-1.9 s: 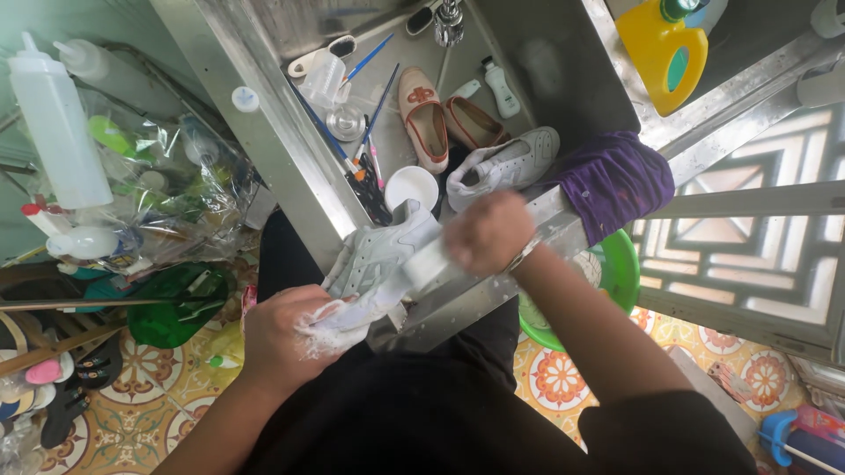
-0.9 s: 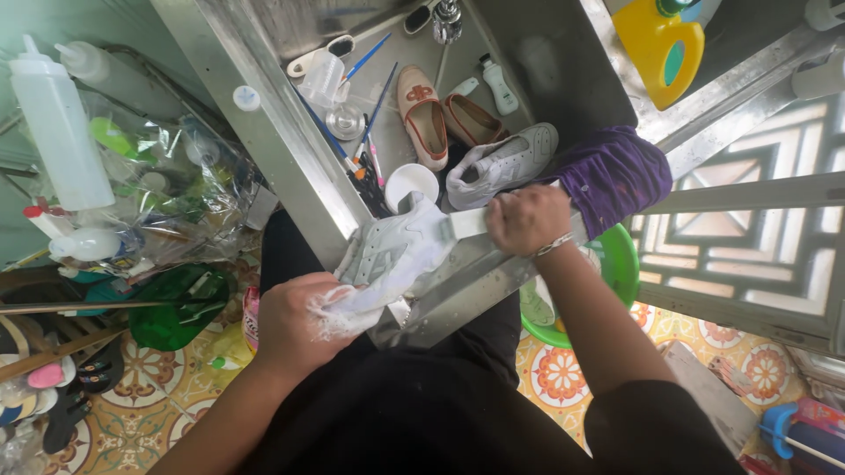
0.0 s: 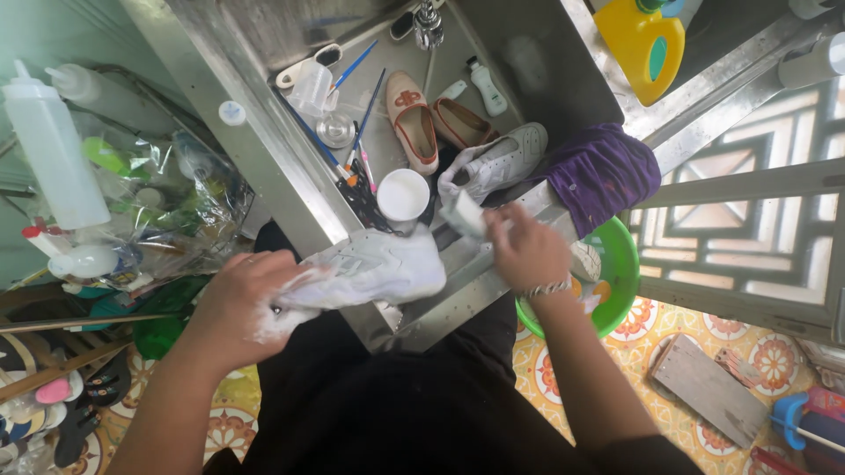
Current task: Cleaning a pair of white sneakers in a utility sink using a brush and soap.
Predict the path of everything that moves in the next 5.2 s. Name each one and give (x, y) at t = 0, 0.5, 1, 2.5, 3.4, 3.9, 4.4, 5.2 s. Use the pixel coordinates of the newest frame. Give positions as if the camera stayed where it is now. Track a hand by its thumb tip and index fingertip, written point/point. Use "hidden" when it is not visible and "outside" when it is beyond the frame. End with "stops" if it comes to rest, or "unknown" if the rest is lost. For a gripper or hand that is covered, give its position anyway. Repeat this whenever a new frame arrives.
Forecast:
white sneaker: (363, 270) (332, 273) (365, 276) (455, 282) (390, 267) (395, 269) (387, 263) (426, 144)
white long-handled scrub brush: (475, 220) (478, 260) (512, 292) (535, 291) (430, 290) (413, 291) (398, 316) (493, 140)
left hand: (316, 318)/(316, 274) (415, 306)/(432, 224) (466, 308)/(452, 216) (480, 346)/(486, 274) (393, 331)/(347, 283) (376, 353)/(349, 291) (373, 345)/(342, 298) (388, 215)/(388, 183)
right hand: (486, 222)/(497, 226) (481, 286)/(483, 253) (501, 331)/(512, 304) (537, 321)/(548, 294) (441, 322)/(438, 293) (428, 314)/(420, 292) (434, 311)/(429, 297) (500, 108)/(468, 114)

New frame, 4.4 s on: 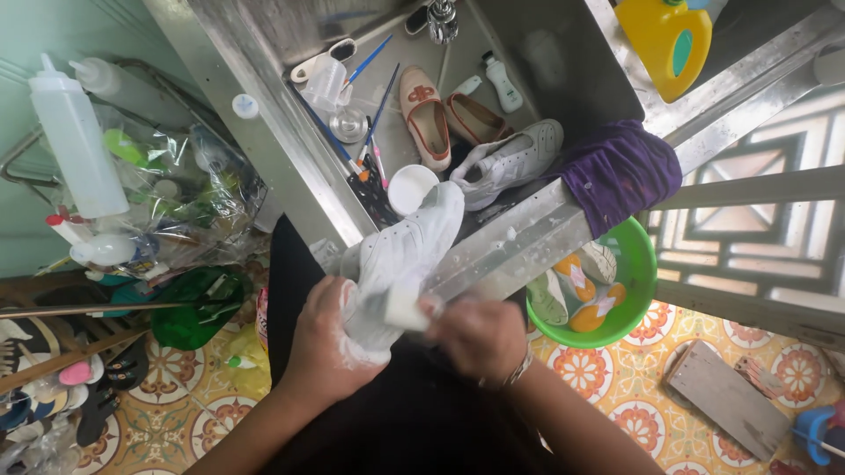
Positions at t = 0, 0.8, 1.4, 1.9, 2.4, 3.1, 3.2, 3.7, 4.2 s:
white sneaker: (403, 261) (442, 142) (499, 56) (488, 64) (473, 78) (457, 110) (459, 105) (477, 72) (487, 48)
white long-handled scrub brush: (412, 314) (510, 138) (576, 21) (559, 27) (534, 24) (508, 32) (511, 30) (544, 19) outside
flexible metal faucet sprayer: (442, 20) (442, 20) (442, 20) (425, 30) (395, 63) (469, 16) (469, 13) (455, 31) (437, 17)
left hand: (387, 342)/(358, 295) (404, 213)/(403, 181) outside (418, 17)/outside (412, 21)/(405, 11) outside outside (458, 3)/outside outside
right hand: (448, 310)/(443, 296) (518, 106)/(485, 112) (538, 19)/(536, 38) (521, 25)/(525, 43) (496, 35)/(505, 47) (484, 42)/(483, 57) (487, 40)/(484, 60) (521, 26)/(508, 45) (555, 9)/(529, 12)

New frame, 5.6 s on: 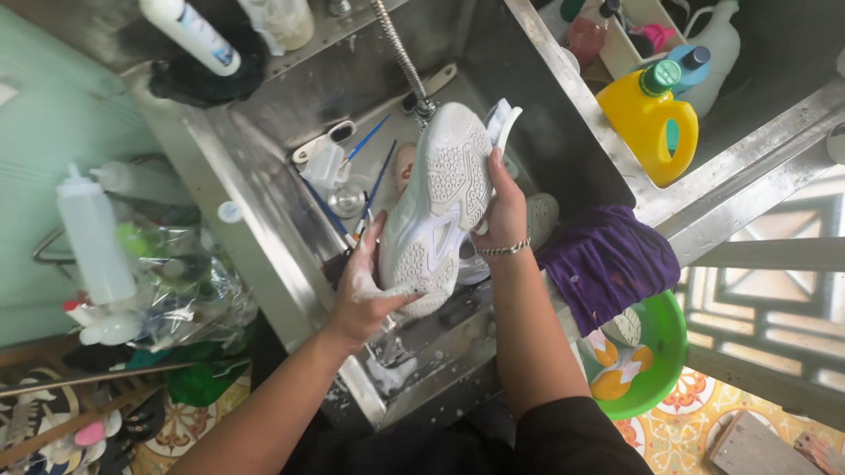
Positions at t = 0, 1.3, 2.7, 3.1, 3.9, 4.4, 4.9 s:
white sneaker: (436, 211) (397, 398) (390, 426) (391, 425) (390, 433) (381, 430) (355, 398)
white long-handled scrub brush: (502, 129) (420, 456) (404, 462) (425, 440) (431, 435) (506, 398) (487, 306)
left hand: (425, 296)/(388, 211) (387, 467)/(365, 388) outside/(359, 384) outside/(362, 388) outside/(364, 393) outside/(341, 410) (305, 471)/(312, 455)
right hand: (499, 147)/(467, 143) (457, 426)/(447, 397) (431, 444)/(431, 411) (451, 426)/(449, 409) (446, 435)/(444, 398) (510, 388)/(518, 356) (503, 315)/(512, 276)

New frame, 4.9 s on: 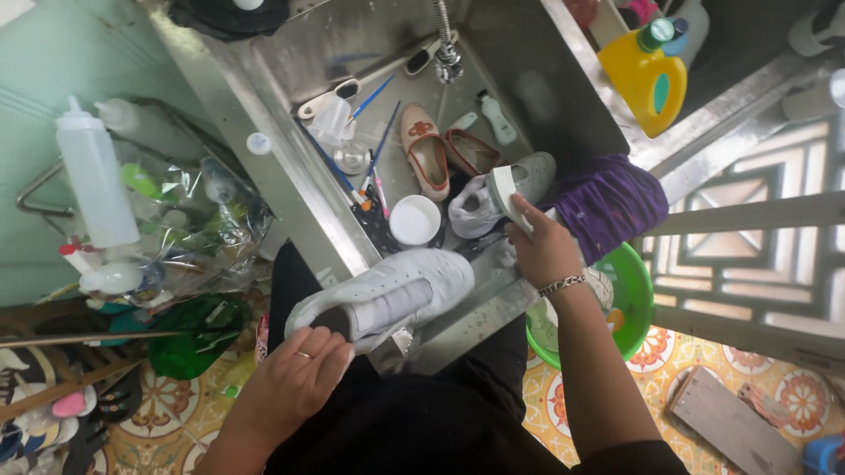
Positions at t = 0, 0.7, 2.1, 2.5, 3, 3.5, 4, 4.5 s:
white sneaker: (383, 297) (370, 292) (376, 280) (373, 288) (359, 286) (357, 297) (361, 283) (362, 272)
white long-handled scrub brush: (508, 198) (365, 93) stops
pink loafer with orange trim: (424, 150) (424, 150) (424, 150) (411, 139) (417, 119) (391, 130) stops
pink loafer with orange trim: (473, 153) (473, 153) (463, 128) (462, 140) (455, 134) (449, 127) (441, 134) (469, 176)
round white scrub brush: (465, 121) (465, 121) (465, 121) (465, 121) (465, 121) (465, 121) (465, 121) (419, 146)
left hand: (339, 364)/(346, 347) (363, 340)/(342, 324) (370, 331)/(350, 316) (379, 324)/(350, 280) (355, 312)/(332, 277) (351, 321)/(330, 297) (362, 289)/(365, 272) (358, 283)/(373, 268)
right hand: (508, 231)/(515, 196) (475, 144)/(483, 125) (462, 126)/(462, 118) (429, 189)/(416, 176) (440, 134)/(438, 123) (434, 154)/(437, 153) (432, 151)/(442, 123) (428, 132)/(423, 122)

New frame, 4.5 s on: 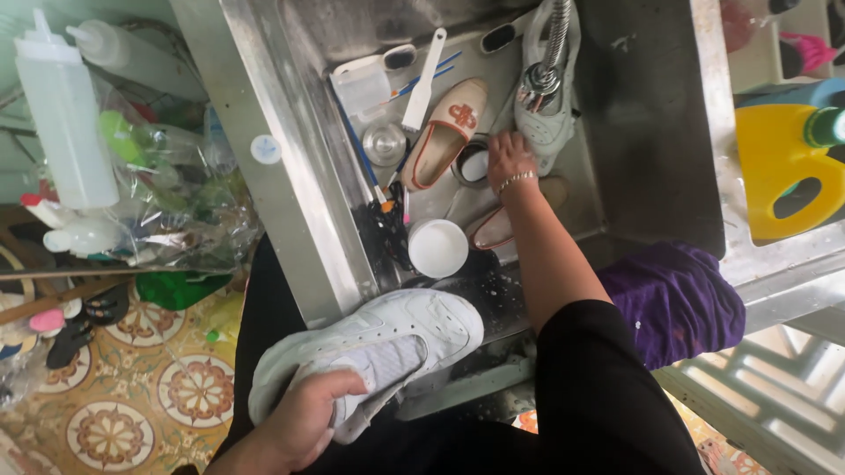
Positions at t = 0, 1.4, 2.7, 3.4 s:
white sneaker: (370, 359) (349, 392) (414, 363) (413, 364)
round white scrub brush: (478, 164) outside hidden hidden
left hand: (360, 379)/(384, 350) (360, 459)/(379, 409) (457, 440)/(461, 375) (452, 453)/(463, 385)
right hand: (495, 153)/(493, 138) (478, 297)/(471, 263) outside/(489, 444) (486, 470)/(499, 442)

